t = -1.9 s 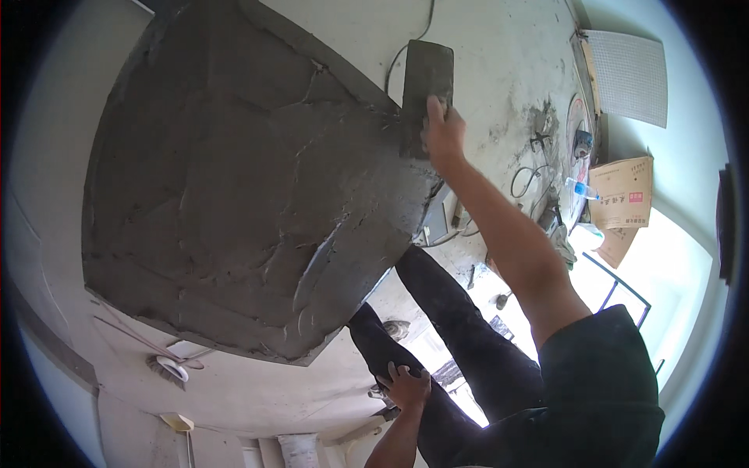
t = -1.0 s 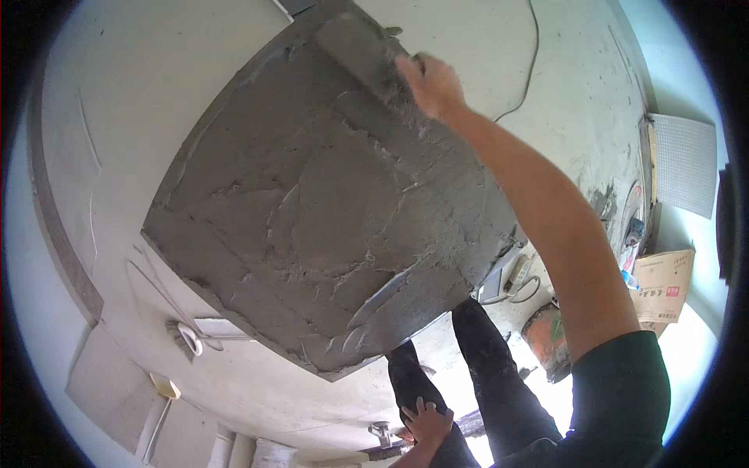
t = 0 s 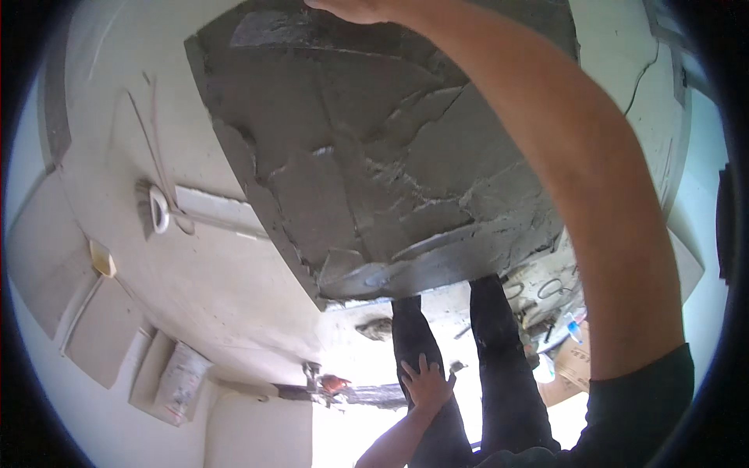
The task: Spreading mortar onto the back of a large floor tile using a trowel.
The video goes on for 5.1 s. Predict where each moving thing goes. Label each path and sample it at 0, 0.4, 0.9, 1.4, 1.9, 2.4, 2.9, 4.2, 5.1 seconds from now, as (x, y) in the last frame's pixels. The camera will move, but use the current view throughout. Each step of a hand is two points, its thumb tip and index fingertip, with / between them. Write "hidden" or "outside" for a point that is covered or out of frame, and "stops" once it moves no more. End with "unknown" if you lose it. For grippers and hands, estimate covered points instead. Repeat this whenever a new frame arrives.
rectangular steel trowel: (316, 33) (424, 181) (541, 72) (456, 225) (493, 179) (425, 158) (518, 206) (436, 240) (406, 254)
left hand: (451, 374)/(432, 366) (457, 372)/(438, 361) (446, 375)/(429, 364) (445, 374)/(428, 363) (448, 375)/(430, 365) (456, 370)/(436, 362) (443, 378)/(425, 367) (415, 382)/(402, 372) (401, 388)/(387, 376)
right hand: (319, 4)/outside (423, 168)/(449, 158) (559, 73)/(553, 83) (472, 217)/(485, 210) (516, 185)/(514, 196) (427, 154)/(450, 153) (517, 213)/(523, 213) (456, 251)/(458, 250) (416, 273)/(418, 243)

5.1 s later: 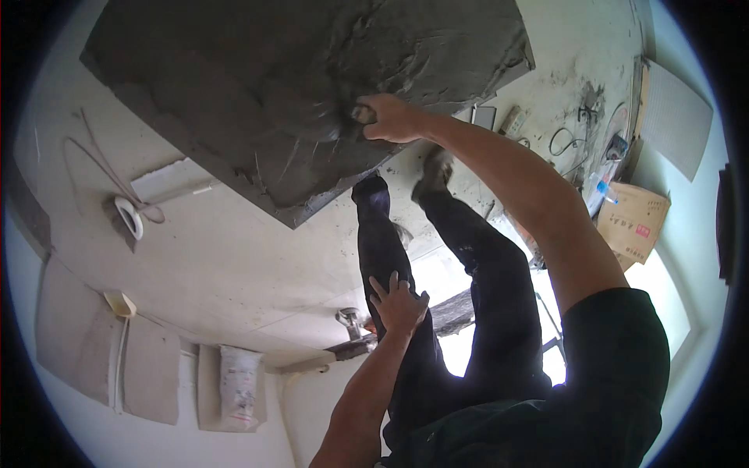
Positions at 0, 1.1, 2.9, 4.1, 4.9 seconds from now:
rectangular steel trowel: (345, 117) (551, 230) (519, 260) (335, 109) (356, 111)
left hand: (424, 294)/(403, 284) (389, 290)/(374, 279) (410, 295)/(397, 263) (385, 312)/(362, 288) (383, 314)/(360, 289)
right hand: (366, 132)/(356, 101) (536, 268)/(543, 256) (527, 269)/(521, 265) (338, 131)/(356, 126) (357, 127)/(370, 117)

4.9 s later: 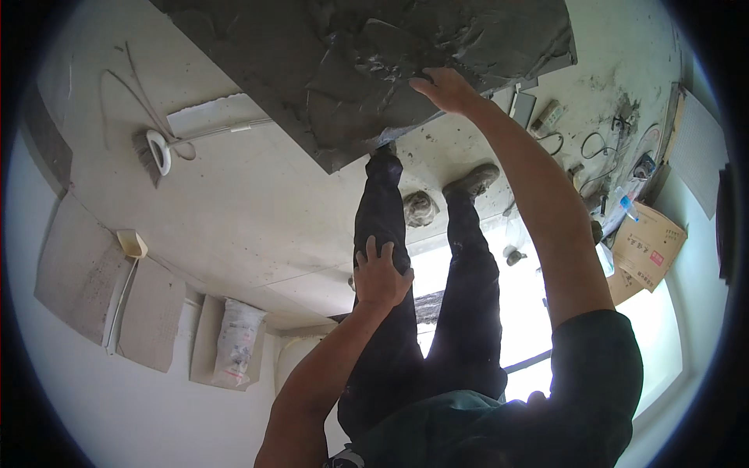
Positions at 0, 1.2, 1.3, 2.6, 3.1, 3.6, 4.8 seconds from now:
rectangular steel trowel: (410, 68) (573, 266) (569, 272) (348, 142) (416, 30) (454, 35) (324, 37)
right hand: (410, 81)/(422, 77) (554, 269)/(551, 269) (557, 272)/(554, 272) (350, 170)/(364, 162) (397, 20)/(412, 28) (439, 40)/(451, 46) (326, 61)/(341, 57)

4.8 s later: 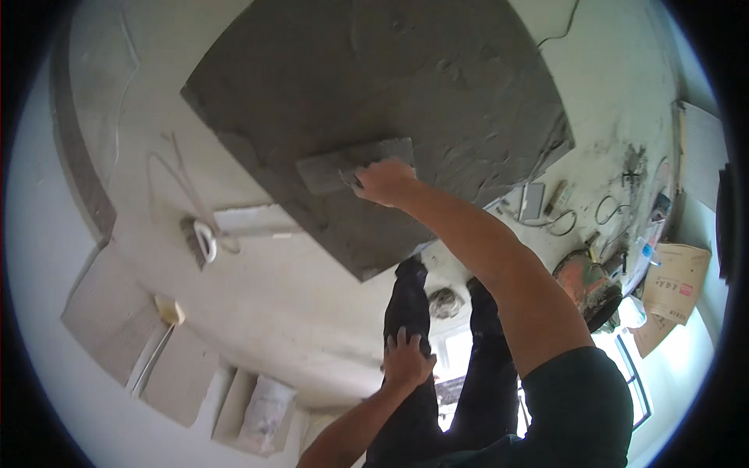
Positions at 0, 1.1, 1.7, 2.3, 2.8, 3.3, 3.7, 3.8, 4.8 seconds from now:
rectangular steel trowel: (355, 165) (320, 103) (271, 82) (370, 28) (334, 198) (510, 148) (559, 169) (550, 174) (579, 346)
left hand: (432, 356)/(417, 334) (442, 351)/(424, 331) (451, 348)/(432, 329) (450, 351)/(432, 332) (437, 352)/(422, 334) (422, 353)/(407, 334) (428, 359)/(413, 340) unknown
right hand: (358, 189)/(370, 182) (303, 95)/(316, 108) (252, 78)/(273, 74) (366, 5)/(369, 23) (330, 216)/(344, 208) (506, 145)/(502, 155) (556, 172)/(551, 178) (560, 179)/(550, 185) (512, 366)/(509, 370)

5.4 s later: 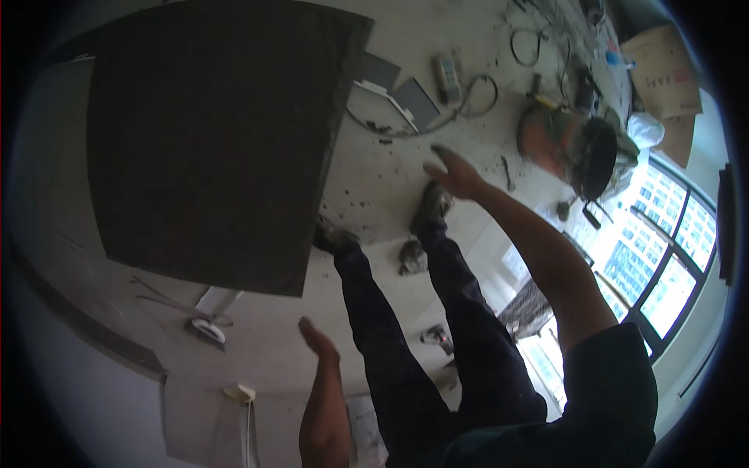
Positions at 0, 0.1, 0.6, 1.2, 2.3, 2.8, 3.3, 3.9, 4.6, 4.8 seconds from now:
large mortar-coated floor tile: (217, 140) (217, 140) (229, 147) (215, 161) (196, 179) (189, 189) (186, 188) (121, 216) (40, 149) (36, 151)
left hand: (304, 318)/(301, 316) (286, 320)/(291, 316) (276, 304)/(300, 283) (258, 328)/(279, 312) (218, 345)/(244, 339) (215, 346)/(244, 342) (214, 337)/(244, 336) (151, 374)/(178, 369) (56, 382)/(65, 365) unknown
right hand: (425, 169)/(435, 146) (409, 125)/(421, 107) (368, 3)/(386, 1) (372, 24)/(399, 32) (385, 41)/(421, 50) (408, 26)/(394, 40) (400, 13)/(389, 42) unknown

